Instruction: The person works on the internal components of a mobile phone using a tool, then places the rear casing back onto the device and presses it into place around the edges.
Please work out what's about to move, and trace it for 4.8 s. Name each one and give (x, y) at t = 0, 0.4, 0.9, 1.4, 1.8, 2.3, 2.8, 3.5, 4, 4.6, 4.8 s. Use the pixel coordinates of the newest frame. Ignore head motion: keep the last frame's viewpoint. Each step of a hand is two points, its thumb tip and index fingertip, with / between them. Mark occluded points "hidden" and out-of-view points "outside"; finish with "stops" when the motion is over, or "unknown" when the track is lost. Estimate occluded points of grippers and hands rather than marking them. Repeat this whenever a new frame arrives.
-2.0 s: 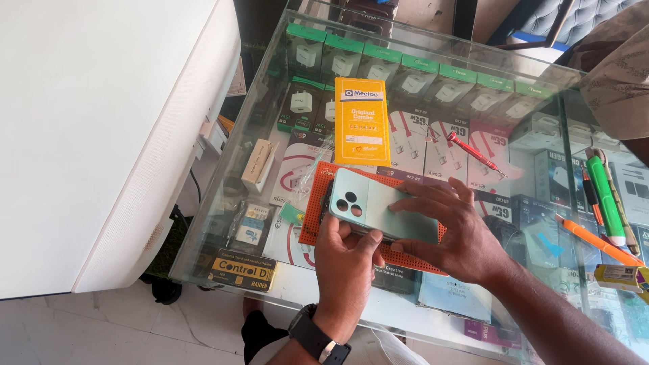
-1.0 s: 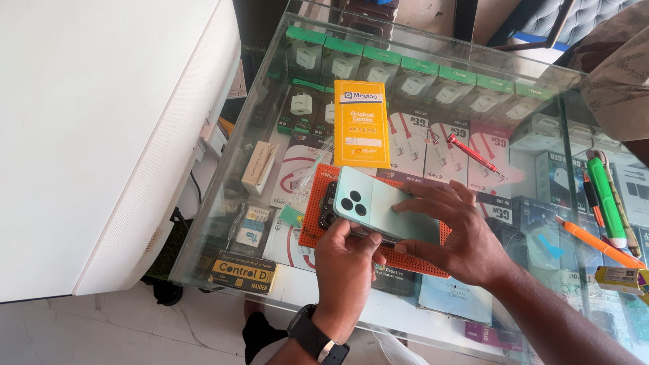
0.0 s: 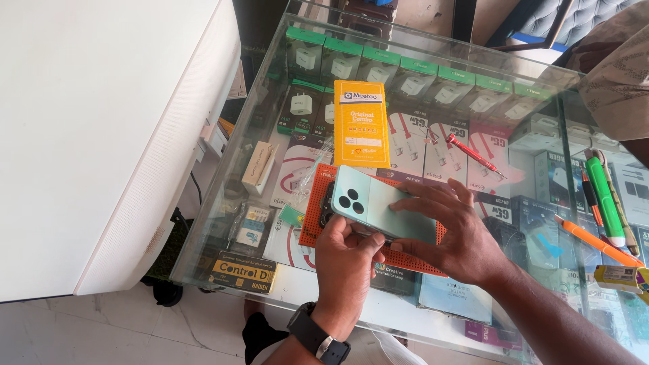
left hand: (383, 233)/(377, 226) (381, 232)/(382, 230) (373, 232)/(379, 234) (374, 229)/(379, 233) (373, 231)/(380, 235) (375, 232)/(380, 235) (376, 233)/(381, 238) (371, 231)/(376, 234) (374, 233)/(380, 233) stops

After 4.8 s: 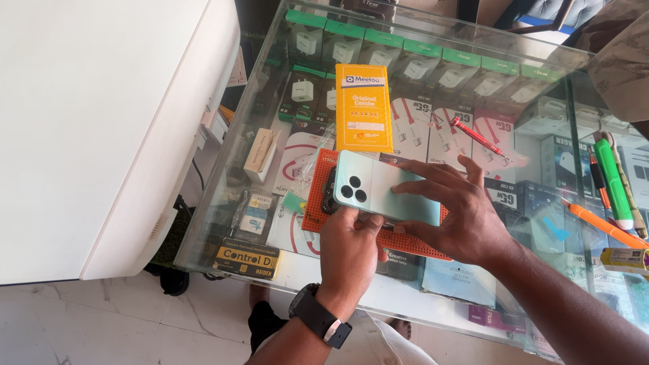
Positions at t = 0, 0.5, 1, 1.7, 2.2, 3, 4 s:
left hand: (379, 212)/(384, 213) (380, 217)/(384, 218) (368, 213)/(378, 225) (370, 213)/(386, 230) (379, 224)/(384, 234) (382, 224)/(383, 234) (385, 222)/(386, 230)

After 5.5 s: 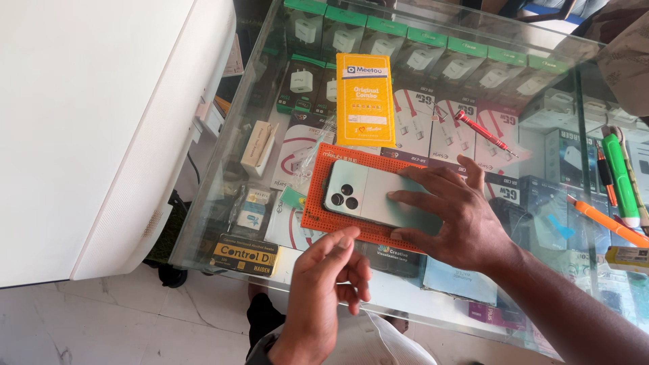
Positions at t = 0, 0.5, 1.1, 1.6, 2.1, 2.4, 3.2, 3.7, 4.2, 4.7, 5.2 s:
mint green phone back cover: (381, 197) (381, 197) (380, 197) (382, 197) (380, 194) (379, 195) (385, 192) (393, 164) (393, 181) (391, 178) (388, 177)
black smartphone body: (379, 199) (379, 199) (379, 199) (379, 199) (379, 195) (378, 197) (384, 196) (393, 167) (392, 188) stops
left hand: (344, 237)/(357, 229) (314, 202)/(315, 179) (335, 211)/(345, 163) (333, 211)/(347, 164) (329, 210)/(342, 161) (328, 210)/(340, 161) (332, 211)/(343, 181) (329, 170)/(349, 144) (327, 181)/(348, 160) (363, 183)/(373, 169) (365, 185)/(382, 168)
right hand: (396, 240)/(395, 197) (394, 236)/(394, 198) (395, 237)/(393, 194) (400, 239)/(403, 179) (418, 232)/(436, 176) (420, 233)/(434, 181) (426, 229)/(437, 201) (443, 185)/(450, 154) (453, 195)/(453, 182) (417, 192)/(419, 175) (406, 190)/(404, 170)

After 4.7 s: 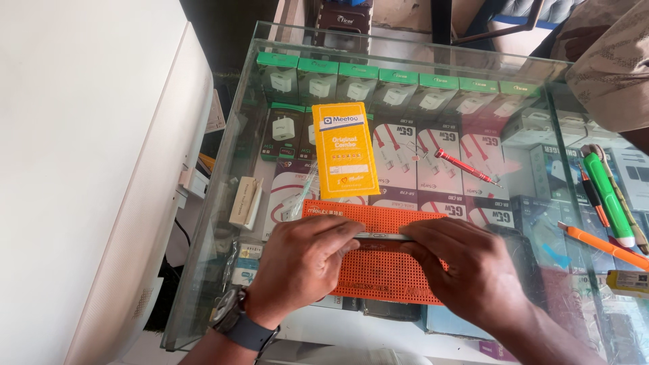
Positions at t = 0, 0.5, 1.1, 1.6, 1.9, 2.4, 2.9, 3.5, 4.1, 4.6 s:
mint green phone back cover: (379, 235) (377, 235) (386, 238) (395, 239) (407, 238) (413, 235) (419, 257) (432, 262) (415, 268) (410, 266)
black smartphone body: (379, 244) (377, 244) (384, 245) (395, 246) (405, 245) (410, 243) (418, 260) (431, 265) (414, 271) (410, 269)
left hand: (352, 243)/(360, 228) (354, 244)/(370, 227) (363, 252)/(373, 240) (367, 248)/(373, 244) (381, 250)/(391, 239) (381, 246)/(391, 241) (383, 267)/(400, 247) (391, 272)/(416, 245) (388, 266)/(391, 242) (378, 264)/(381, 242)
right hand: (408, 247)/(408, 230) (397, 245)/(392, 227) (393, 247)/(392, 233) (425, 251)/(424, 232) (429, 244)/(425, 229) (428, 248)/(426, 227) (460, 262)/(465, 244) (443, 287)/(452, 249) (439, 271)/(448, 256) (450, 283)/(456, 256)

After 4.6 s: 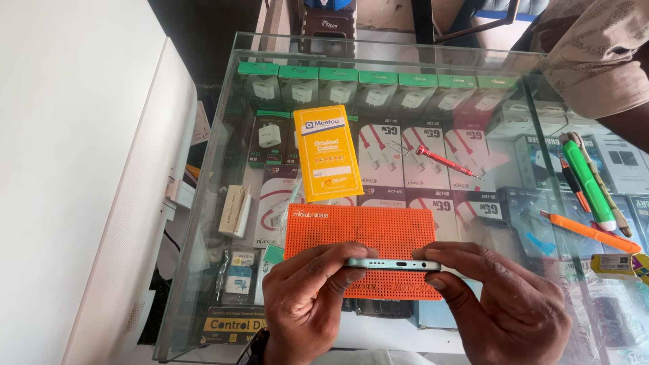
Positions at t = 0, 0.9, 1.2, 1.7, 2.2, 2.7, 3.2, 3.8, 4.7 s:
mint green phone back cover: (392, 265) (356, 238) (353, 251) (366, 252) (377, 250) (390, 260) (387, 259) (375, 242) (328, 218)
black smartphone body: (392, 268) (354, 250) (353, 260) (366, 261) (377, 259) (390, 264) (387, 264) (373, 253) (328, 246)
left hand: (361, 264)/(362, 242) (321, 254)/(315, 230) (327, 263)/(333, 240) (330, 264)/(350, 243) (329, 265)/(349, 242) (356, 269)/(369, 255) (373, 268)/(377, 249) (360, 260)/(357, 251) (320, 251)/(316, 241)
right hand: (432, 279)/(437, 252) (397, 261)/(392, 241) (383, 265)/(381, 250) (396, 262)/(391, 242) (420, 259)/(413, 237) (434, 262)/(436, 241) (420, 262)/(414, 238) (401, 258)/(399, 251) (356, 264)/(354, 253)

